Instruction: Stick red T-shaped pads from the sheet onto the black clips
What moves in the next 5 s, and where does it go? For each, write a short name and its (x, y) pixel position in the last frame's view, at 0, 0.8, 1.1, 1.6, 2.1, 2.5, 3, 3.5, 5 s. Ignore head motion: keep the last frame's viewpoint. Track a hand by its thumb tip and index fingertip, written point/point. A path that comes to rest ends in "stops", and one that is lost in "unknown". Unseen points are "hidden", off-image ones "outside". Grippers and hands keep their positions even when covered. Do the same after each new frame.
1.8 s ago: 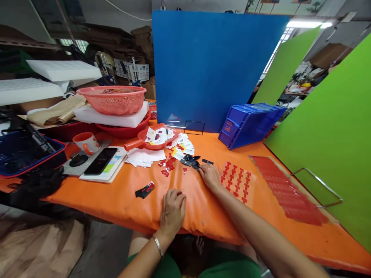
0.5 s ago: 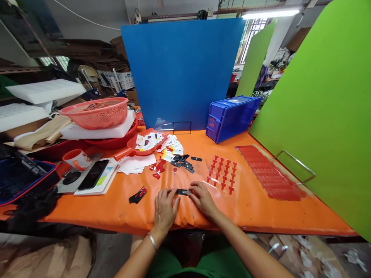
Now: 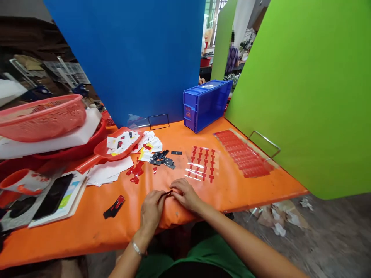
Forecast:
flat black clip: (168, 193) (187, 171) (188, 169) (187, 169) (184, 185) stops
red T-shaped pad: hidden (198, 170) (197, 170) (200, 169) (187, 186) stops
left hand: (165, 195)/(168, 193) (189, 172)/(188, 171) (189, 170)/(189, 168) (190, 171)/(189, 169) (185, 192)/(185, 185) (186, 192)/(186, 186) (186, 191)/(186, 185) (186, 191)/(186, 185) (186, 188)/(186, 187)
right hand: (175, 190)/(172, 190) (199, 172)/(198, 171) (199, 172)/(197, 174) (200, 169)/(203, 169) (188, 186)/(191, 185) (186, 186)/(189, 185) (185, 186)/(188, 185) (186, 186)/(188, 185) (187, 182)/(191, 177)

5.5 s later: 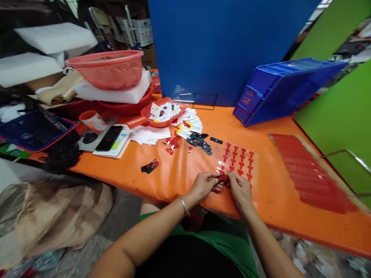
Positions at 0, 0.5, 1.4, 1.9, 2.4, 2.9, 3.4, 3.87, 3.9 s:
flat black clip: (222, 178) (159, 159) (152, 167) stops
red T-shaped pad: (224, 178) (161, 157) (154, 165) stops
left hand: (222, 179)/(223, 178) (155, 160)/(158, 157) (131, 166)/(130, 160) (127, 168)/(130, 162) (127, 170)/(132, 165) (130, 168)/(135, 164) (130, 168)/(136, 165) stops
right hand: (227, 171)/(225, 181) (221, 174)/(221, 180) (227, 179)/(231, 174) (228, 180)/(228, 177) (226, 182)/(227, 179) (226, 181)/(226, 180) (226, 180)/(224, 181) stops

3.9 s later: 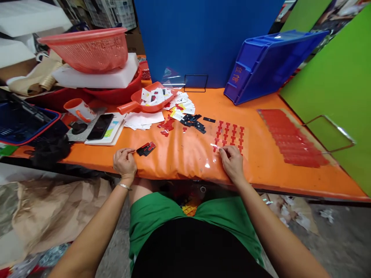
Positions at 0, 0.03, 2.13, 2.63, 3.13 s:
right hand: (222, 149)/(221, 153) (222, 149)/(221, 153) (215, 153)/(215, 149) (218, 152)/(217, 151) (211, 151)/(214, 152)

